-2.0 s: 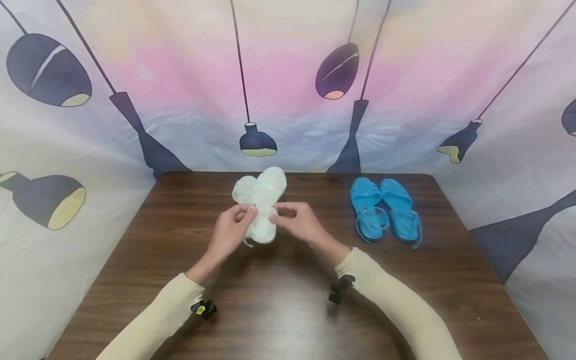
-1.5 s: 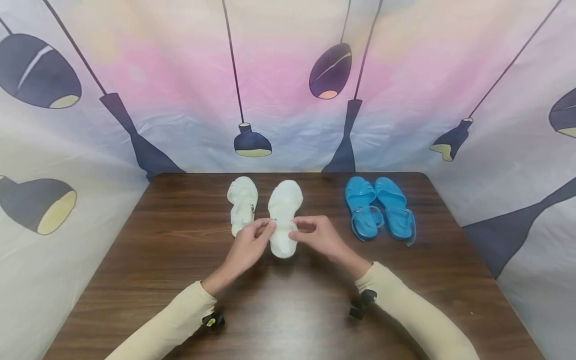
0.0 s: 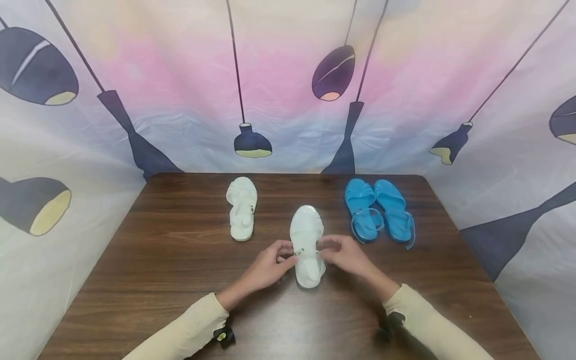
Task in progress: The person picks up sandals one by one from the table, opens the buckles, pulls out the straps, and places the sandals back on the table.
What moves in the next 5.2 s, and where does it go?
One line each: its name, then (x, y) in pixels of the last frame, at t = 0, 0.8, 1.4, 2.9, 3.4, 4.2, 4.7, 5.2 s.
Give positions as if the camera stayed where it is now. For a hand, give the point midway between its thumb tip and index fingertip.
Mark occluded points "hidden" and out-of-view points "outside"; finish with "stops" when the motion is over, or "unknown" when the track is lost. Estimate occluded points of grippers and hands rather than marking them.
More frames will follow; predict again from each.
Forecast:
left hand: (288, 252) (283, 261) stops
right hand: (309, 248) (290, 258) stops

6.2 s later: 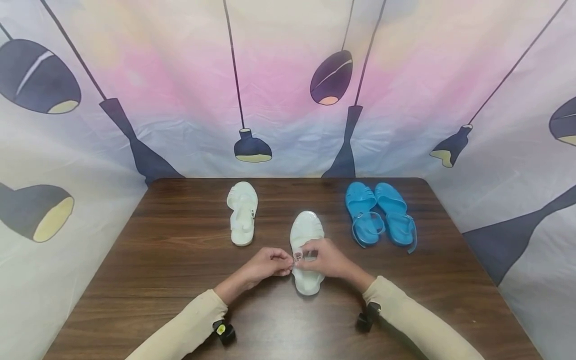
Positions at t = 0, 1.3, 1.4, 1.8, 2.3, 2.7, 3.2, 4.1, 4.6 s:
left hand: (285, 264) (284, 259) (284, 258) (284, 263) (286, 262) (286, 257) (285, 243) (265, 261) (284, 251)
right hand: (288, 264) (289, 265) (289, 264) (289, 262) (288, 262) (287, 262) (289, 262) (296, 254) (300, 254)

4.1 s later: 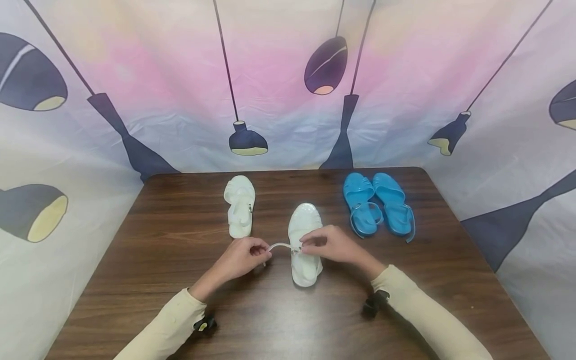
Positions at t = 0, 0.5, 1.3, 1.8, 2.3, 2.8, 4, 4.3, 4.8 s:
left hand: (263, 255) (282, 245) (295, 255) (293, 255) stops
right hand: (294, 248) (298, 247) (296, 253) (296, 252) (298, 250) (306, 246) (297, 250) stops

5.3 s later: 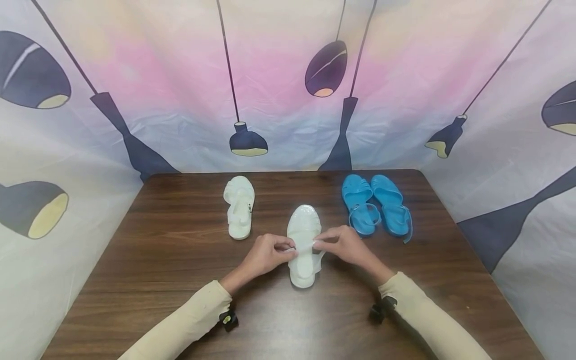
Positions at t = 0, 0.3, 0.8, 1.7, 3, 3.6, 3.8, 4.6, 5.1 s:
right hand: (306, 245) (310, 245) (296, 235) (293, 249) (302, 246) (311, 242) (309, 235) (304, 225) (311, 250)

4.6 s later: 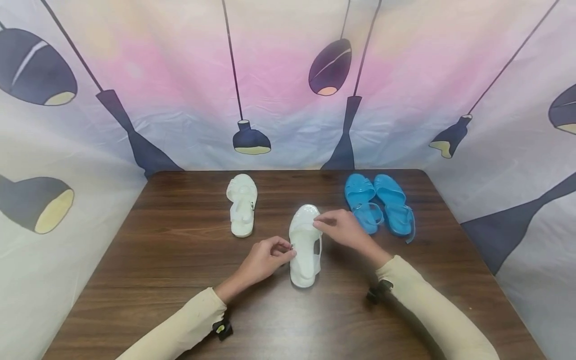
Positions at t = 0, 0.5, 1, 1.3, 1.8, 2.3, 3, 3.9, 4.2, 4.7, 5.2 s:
white sandal: (305, 246) (305, 245) (305, 245) (305, 245) (302, 243) (295, 220) (287, 203) (276, 200) stops
left hand: (286, 252) (287, 254) (289, 255) (289, 256) (287, 253) (279, 229) (273, 206) (270, 208) (278, 211) (291, 203) (326, 200)
right hand: (307, 224) (313, 249) (308, 257) (307, 257) (304, 254) (296, 231) (289, 209) (278, 207) (277, 205) (304, 193) (356, 192)

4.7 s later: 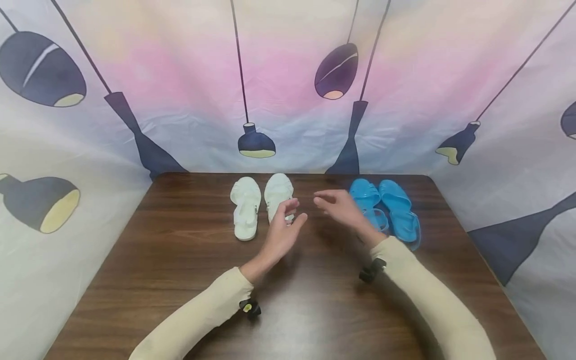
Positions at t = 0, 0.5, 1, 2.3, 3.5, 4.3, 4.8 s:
blue sandal: (367, 206) (367, 206) (366, 211) (365, 211) (323, 241) (320, 259) (320, 259)
left hand: (295, 207) (331, 205) (352, 210) (355, 215) (311, 249) (303, 273) (295, 273)
right hand: (308, 197) (361, 197) (373, 206) (369, 208) (328, 241) (322, 266) (306, 262)

